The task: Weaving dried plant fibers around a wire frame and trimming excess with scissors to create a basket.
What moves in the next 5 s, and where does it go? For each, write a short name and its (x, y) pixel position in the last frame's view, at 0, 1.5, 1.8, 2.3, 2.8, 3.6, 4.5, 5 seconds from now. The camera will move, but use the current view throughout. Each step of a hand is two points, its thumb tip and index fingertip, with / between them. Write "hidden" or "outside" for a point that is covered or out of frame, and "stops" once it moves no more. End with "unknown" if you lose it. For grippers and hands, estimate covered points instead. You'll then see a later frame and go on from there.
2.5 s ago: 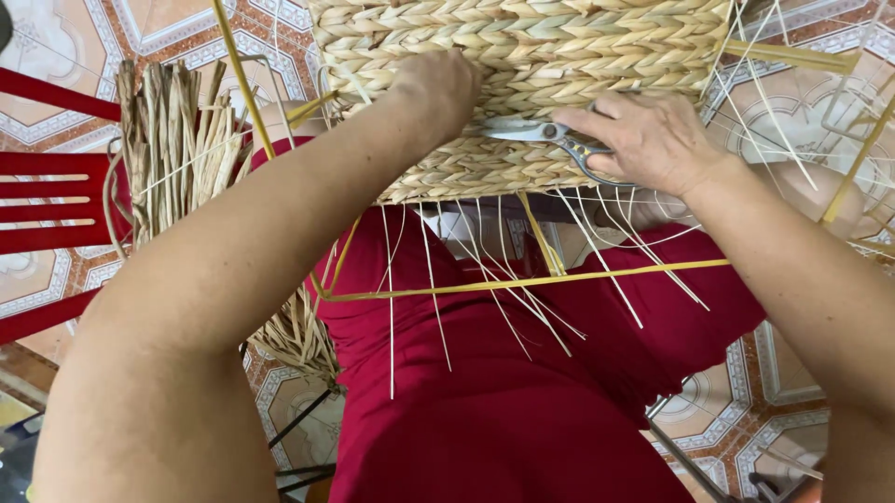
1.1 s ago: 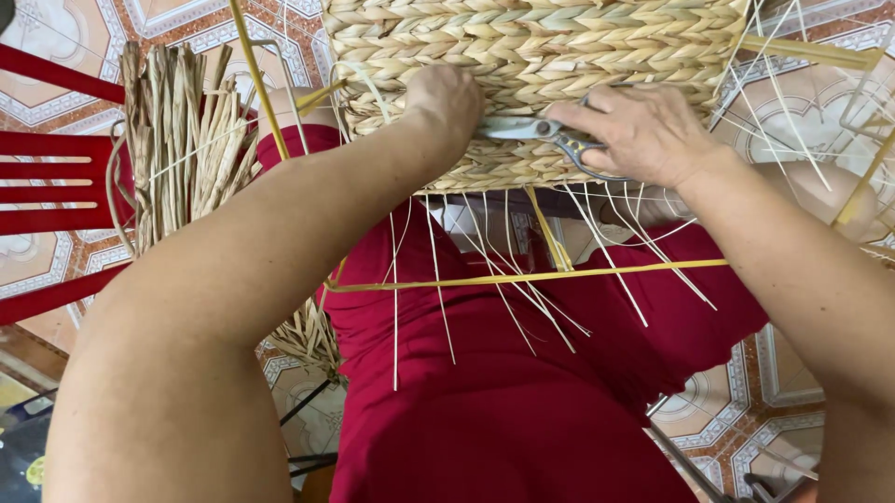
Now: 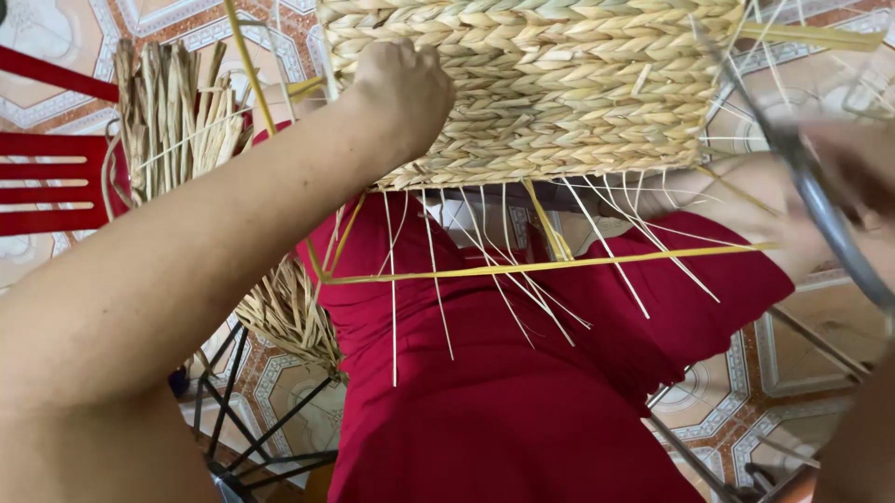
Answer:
metal scissors: (789, 145) (556, 171) (538, 154) (587, 163) (602, 175) (606, 176) (583, 180) (640, 184)
woven basket on a yellow wire frame: (524, 81) (527, 70) (523, 69) (526, 69) (525, 59) (534, 67) (519, 58) (519, 58)
left hand: (415, 120)/(420, 90) (512, 89)/(496, 55) (495, 94)/(488, 86) (508, 49)/(502, 42) (543, 94)/(534, 82) (587, 40)/(587, 51) (576, 105)/(555, 85) (607, 94)/(622, 78)
right hand: (811, 273)/(808, 199) (558, 218)/(574, 165) (548, 202)/(553, 142) (571, 195)/(594, 154) (578, 216)/(621, 176) (581, 210)/(616, 171) (571, 224)/(604, 184) (590, 215)/(649, 190)

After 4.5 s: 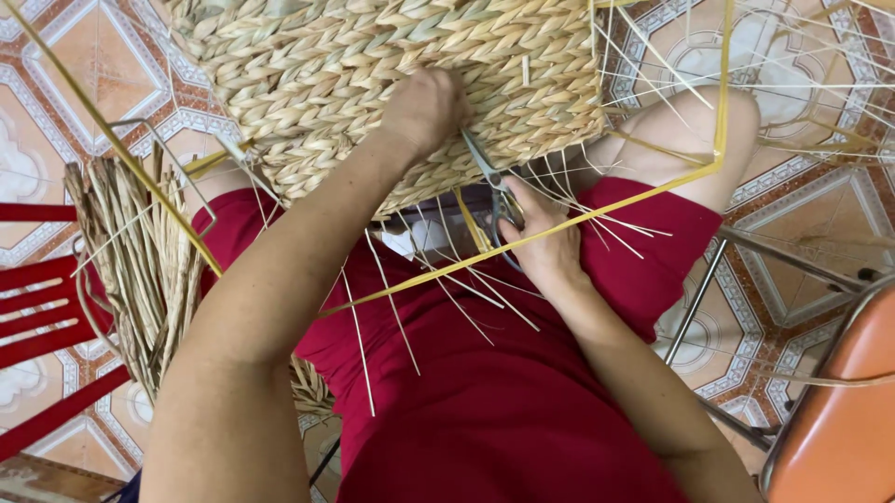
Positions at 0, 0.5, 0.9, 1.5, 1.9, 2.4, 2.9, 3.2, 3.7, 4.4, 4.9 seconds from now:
metal scissors: (494, 177) (546, 166) (544, 157) (542, 156) (565, 179) (543, 183) (534, 179) (532, 178) (536, 169) (491, 146) (461, 127)
left hand: (468, 112)/(445, 100) (495, 94)/(504, 75) (526, 71)/(528, 63) (544, 70)/(542, 65) (531, 100)/(531, 99) (526, 100)/(520, 98) (532, 98)/(526, 97) (530, 98)/(528, 97) (535, 43)/(531, 49) (432, 63)/(425, 50) (420, 64)/(415, 60)
right hand: (498, 220)/(512, 175) (509, 207)/(557, 168) (504, 207)/(560, 160) (528, 195)/(557, 158) (544, 199)/(560, 180) (519, 214)/(552, 186) (517, 222)/(548, 186) (517, 223)/(546, 185) (526, 221)/(547, 180) (493, 195)/(506, 136) (472, 174)/(476, 118)

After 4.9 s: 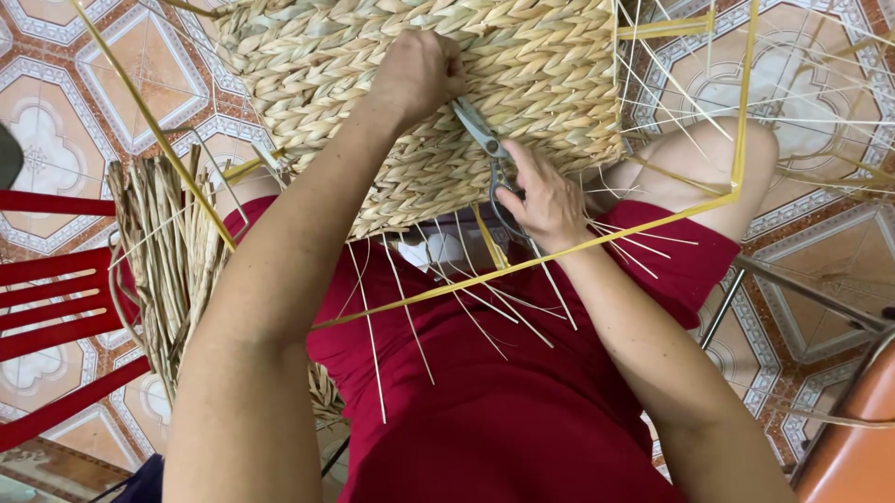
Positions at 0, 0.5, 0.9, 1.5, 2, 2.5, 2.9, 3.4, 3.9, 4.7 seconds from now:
metal scissors: (492, 147) (522, 144) (501, 142) (485, 149) (460, 146) (464, 141) (461, 153) (463, 142) (464, 147) (491, 138)
left hand: (455, 83)/(451, 79) (421, 45)/(416, 54) (435, 75)/(433, 72) (433, 33)/(430, 39) (105, 114)/(100, 108) (184, 184)/(181, 181) (166, 201)/(166, 194) (287, 121)/(288, 102) (397, 110)/(391, 92) (418, 51)/(426, 57)
right hand: (500, 192)/(508, 138) (510, 189)/(536, 141) (505, 186)/(517, 134) (497, 187)/(496, 135) (483, 190)/(469, 133) (484, 188)/(469, 130) (469, 190)/(467, 141) (481, 186)/(469, 132) (482, 189)/(472, 136) (493, 180)/(503, 128)

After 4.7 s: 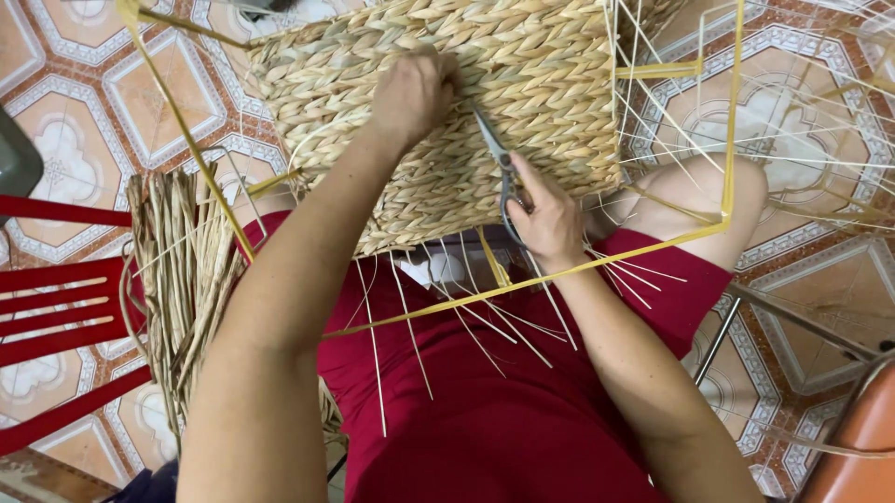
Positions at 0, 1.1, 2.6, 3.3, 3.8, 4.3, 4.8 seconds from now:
metal scissors: (505, 159) (549, 134) (607, 140) (608, 131) (611, 123) (603, 126) (598, 118)
left hand: (440, 76)/(447, 82) (505, 49)/(492, 54) (604, 58)/(617, 46) (601, 48)/(607, 41) (615, 42)/(608, 41) (608, 40)/(606, 46) (609, 49)/(603, 49)
right hand: (505, 199)/(517, 151) (542, 181)/(567, 131) (583, 150)/(608, 136) (574, 163)/(622, 135) (575, 157)/(627, 126) (570, 158)/(615, 131) (577, 156)/(611, 120)

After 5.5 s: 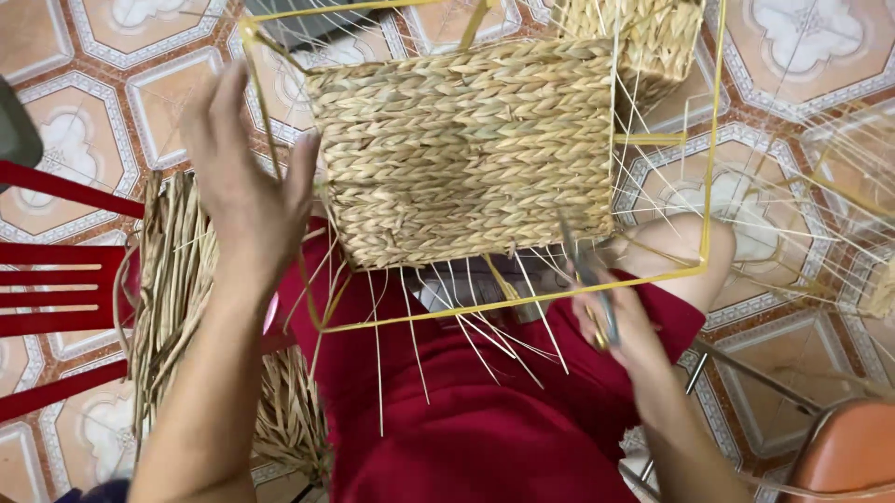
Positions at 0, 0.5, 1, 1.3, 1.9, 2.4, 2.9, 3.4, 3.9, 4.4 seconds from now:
metal scissors: (582, 268) (757, 390) outside (892, 280) (842, 272) (686, 230) (560, 195) (545, 170) (530, 174) (561, 188)
woven basket on a yellow wire frame: (468, 151) (432, 120) outside (439, 25) (483, 153) (471, 175) (461, 167) (470, 159) (485, 144) (492, 145)
left hand: (324, 142)/(259, 83) (311, 232)/(261, 139) (132, 233)/outside (138, 286)/outside (261, 224)/(222, 138) (262, 223)/(220, 140) (256, 239)/(211, 152) (254, 229)/(199, 167) (455, 127)/(467, 110) (461, 121)/(460, 118)
right hand: (573, 294)/(568, 271) (733, 372)/(755, 317) outside outside (880, 257)/(857, 226) unknown

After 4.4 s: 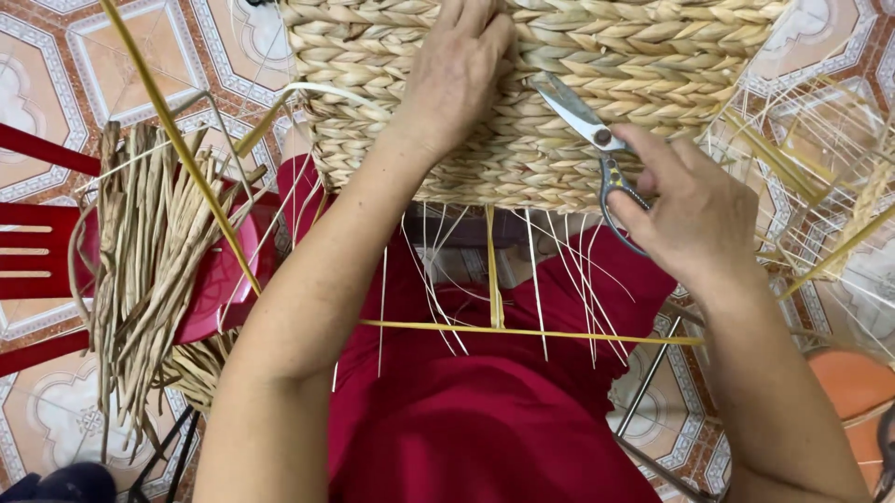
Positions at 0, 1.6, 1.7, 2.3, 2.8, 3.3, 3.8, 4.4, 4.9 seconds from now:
metal scissors: (603, 137) (585, 137) (588, 138) (577, 157) (530, 121) (505, 115) (615, 122) (674, 184) (882, 413)
woven basket on a yellow wire frame: (517, 87) hidden hidden (505, 87) (507, 80) (507, 73) (510, 84) (505, 122) (499, 122)
right hand: (610, 197)/(616, 131) (596, 198)/(598, 127) (599, 196)/(598, 130) (603, 204)/(593, 145) (552, 174)/(542, 109) (532, 177)/(517, 107) (626, 179)/(636, 114) (660, 246)/(691, 175) (800, 418)/(801, 365)

